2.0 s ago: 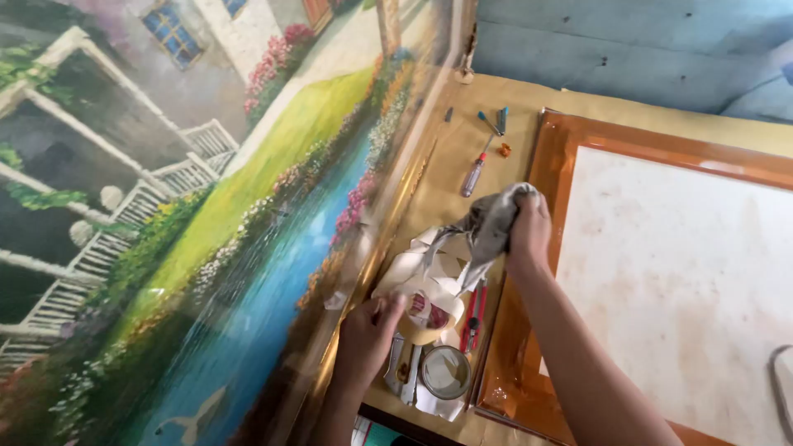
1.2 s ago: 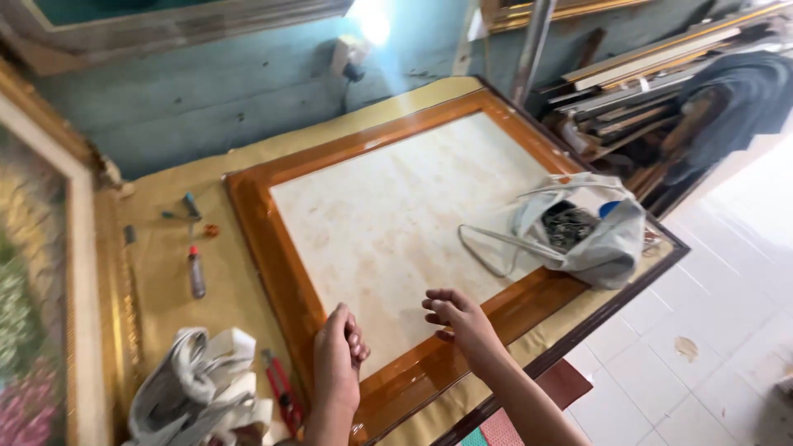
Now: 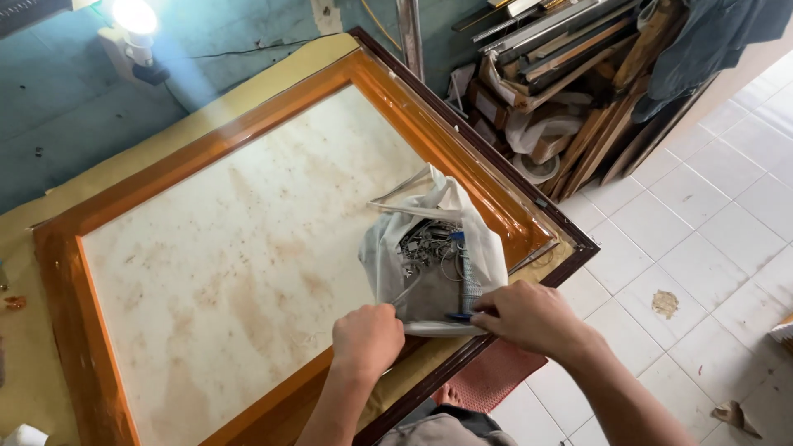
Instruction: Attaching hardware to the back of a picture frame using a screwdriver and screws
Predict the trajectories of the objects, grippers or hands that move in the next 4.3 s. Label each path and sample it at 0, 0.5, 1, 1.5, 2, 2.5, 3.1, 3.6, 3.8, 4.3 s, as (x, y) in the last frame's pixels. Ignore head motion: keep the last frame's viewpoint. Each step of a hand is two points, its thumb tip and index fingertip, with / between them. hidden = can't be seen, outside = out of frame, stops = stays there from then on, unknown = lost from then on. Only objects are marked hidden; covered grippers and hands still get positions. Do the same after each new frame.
white cloth tote bag: (434, 260) (422, 251) (424, 259) (329, 323) outside outside (23, 439) stops
screwdriver with clear and red handle: outside outside outside outside outside outside (19, 328) (291, 318) (402, 289) (465, 252)
small metal D-ring hanger: hidden hidden hidden hidden hidden hidden outside (200, 356) (277, 324) (442, 253)
small metal D-ring hanger: hidden hidden hidden hidden hidden hidden outside (190, 394) (336, 358) hidden
left hand: (393, 318)/(388, 337) (350, 259)/(345, 224) (359, 268)/(374, 229) (198, 357)/(203, 304) outside outside outside (163, 358)/(209, 333) (336, 317)/(346, 302) (438, 254)/(442, 265)
right hand: (474, 317)/(474, 316) (454, 204)/(460, 192) (488, 205)/(474, 178) (338, 245)/(317, 216) outside outside outside (211, 364)/(210, 351) (348, 324)/(350, 317) (441, 259)/(449, 274)

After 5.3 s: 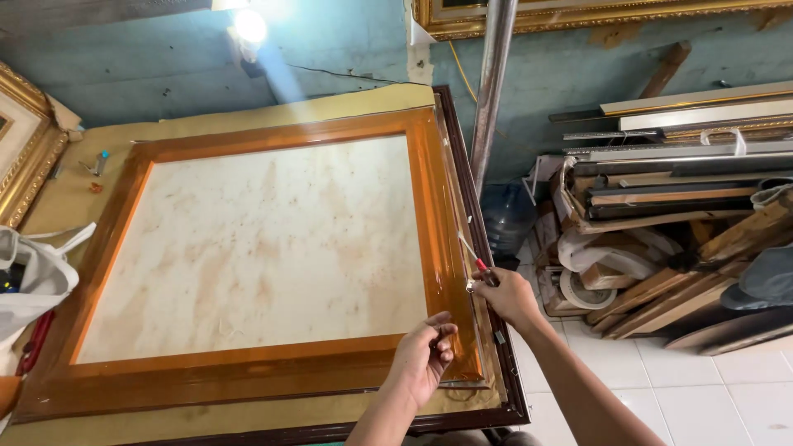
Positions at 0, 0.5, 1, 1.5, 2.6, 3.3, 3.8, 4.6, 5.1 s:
screwdriver with clear and red handle: (483, 269) (471, 267) (418, 296) (466, 264) (445, 242) (429, 297) (453, 282) (432, 295) (471, 276)
small metal D-ring hanger: (471, 285) (452, 288) (400, 321) (442, 287) (422, 264) stops
small metal D-ring hanger: hidden (392, 344) (389, 341) (387, 334) hidden (391, 320) hidden hidden hidden
left hand: (438, 332)/(448, 317) (399, 315)/(413, 314) (375, 312)/(406, 304) (386, 310)/(401, 303) (386, 314)/(391, 308) (361, 290)/(403, 286) (405, 305)/(412, 303) (369, 263)/(376, 255) (388, 282)/(406, 275)
right hand: (477, 285)/(474, 281) (446, 284)/(448, 292) (393, 326)/(389, 316) (435, 288)/(440, 282) (418, 261)/(430, 267) (403, 312)/(405, 299) (413, 306)/(416, 311) (414, 304)/(413, 290) (448, 282)/(445, 272)

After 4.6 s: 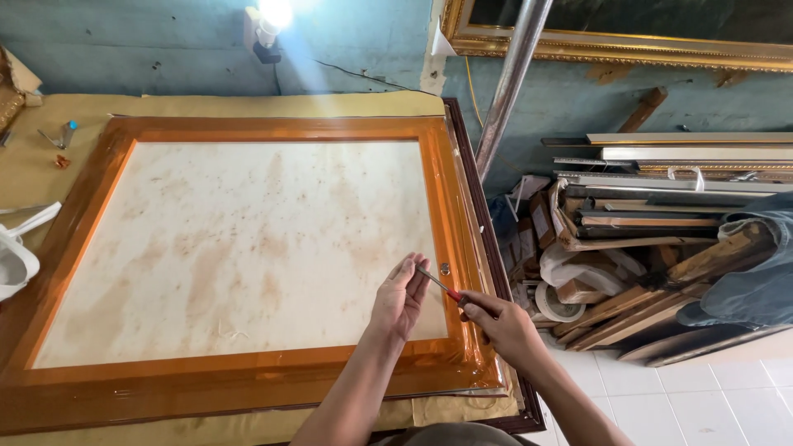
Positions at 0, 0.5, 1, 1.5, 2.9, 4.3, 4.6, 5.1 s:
screwdriver with clear and red handle: (460, 299) (498, 279) (480, 280) (435, 269) (490, 264) (477, 297) (495, 294) (491, 270)
small metal screw: (418, 266) hidden hidden hidden hidden (425, 267) (442, 272) (456, 266)
left hand: (410, 263)/(414, 255) (429, 283)/(447, 276) (489, 303)/(471, 316) (444, 289)/(435, 296) (437, 296)/(453, 292) (420, 266)/(426, 260) (434, 270)/(438, 266) (457, 272)/(458, 265)
right hand: (467, 305)/(460, 292) (498, 285)/(491, 275) (495, 259)/(487, 264) (505, 238)/(492, 235) (498, 258)/(486, 251) (479, 312)/(475, 291) (505, 312)/(497, 284) (506, 282)/(495, 266)

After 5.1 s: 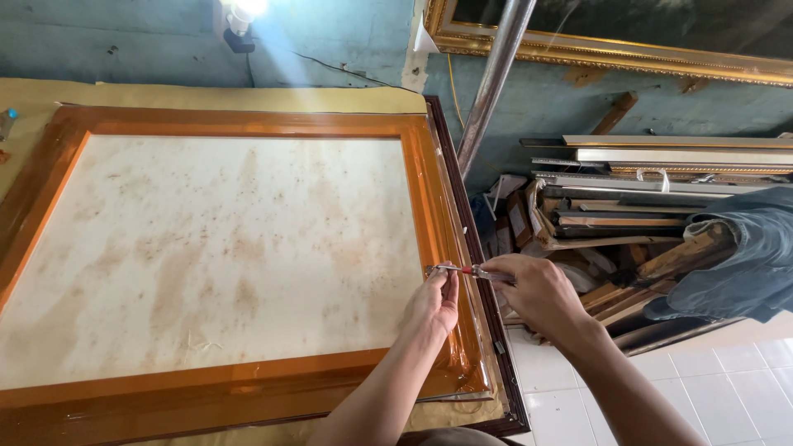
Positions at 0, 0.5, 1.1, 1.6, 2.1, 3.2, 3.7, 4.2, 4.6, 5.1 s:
screwdriver with clear and red handle: (480, 273) (471, 263) (455, 253) (461, 250) (457, 252) (457, 249) (460, 246) (465, 243) (456, 246) (457, 240)
left hand: (442, 274)/(444, 267) (439, 273)/(440, 265) (436, 275)/(445, 270) (431, 315)/(441, 280) (431, 320)/(435, 283) (431, 322)/(435, 295) (432, 320)/(430, 287) stops
right hand: (495, 285)/(484, 268) (482, 268)/(468, 263) (450, 241)/(456, 249) (462, 249)/(460, 245) (456, 253)/(454, 251) (449, 224)/(477, 246) (454, 226)/(469, 218) (470, 249)/(456, 220) (446, 233)/(453, 216) (473, 240)/(450, 230)

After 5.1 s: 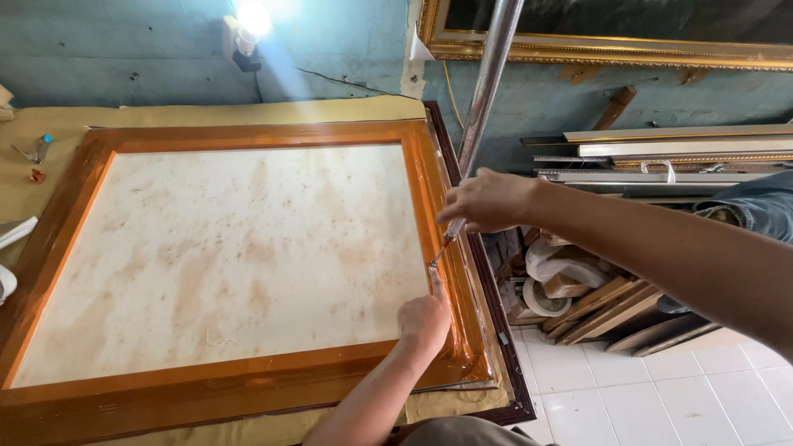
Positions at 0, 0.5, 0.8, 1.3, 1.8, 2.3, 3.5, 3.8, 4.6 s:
left hand: (433, 312)/(432, 282) (437, 311)/(434, 285) (434, 311)/(431, 281) (433, 313)/(431, 282) (433, 314)/(432, 279) (436, 317)/(432, 281) (434, 314)/(433, 294) (435, 312)/(433, 306) (436, 312)/(431, 285)
right hand: (468, 231)/(445, 223) (465, 230)/(457, 231) (443, 227)/(460, 217) (443, 216)/(439, 209) (453, 233)/(445, 215) (457, 231)/(445, 218) (449, 232)/(461, 214) (460, 237)/(457, 243) (463, 235)/(461, 242)

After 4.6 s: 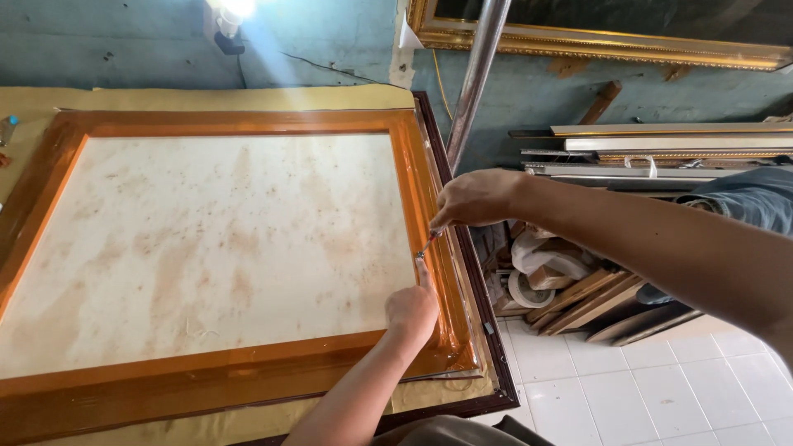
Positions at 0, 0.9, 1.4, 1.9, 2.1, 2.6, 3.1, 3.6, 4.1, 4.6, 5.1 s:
left hand: (423, 301)/(418, 275) (424, 302)/(421, 298) (425, 302)/(422, 272) (424, 299)/(423, 305) (426, 299)/(423, 304) (422, 305)/(421, 282) (431, 303)/(422, 277) (425, 305)/(421, 274) (423, 302)/(421, 279) (426, 303)/(423, 279) (426, 301)/(422, 270)
right hand: (451, 224)/(449, 230) (443, 230)/(447, 234) (429, 224)/(434, 210) (429, 224)/(432, 226) (425, 223)/(437, 220) (440, 228)/(441, 232) (448, 227)/(433, 212) (424, 220)/(437, 224) (445, 233)/(443, 235) (444, 219)/(434, 216) (427, 232)/(437, 227)

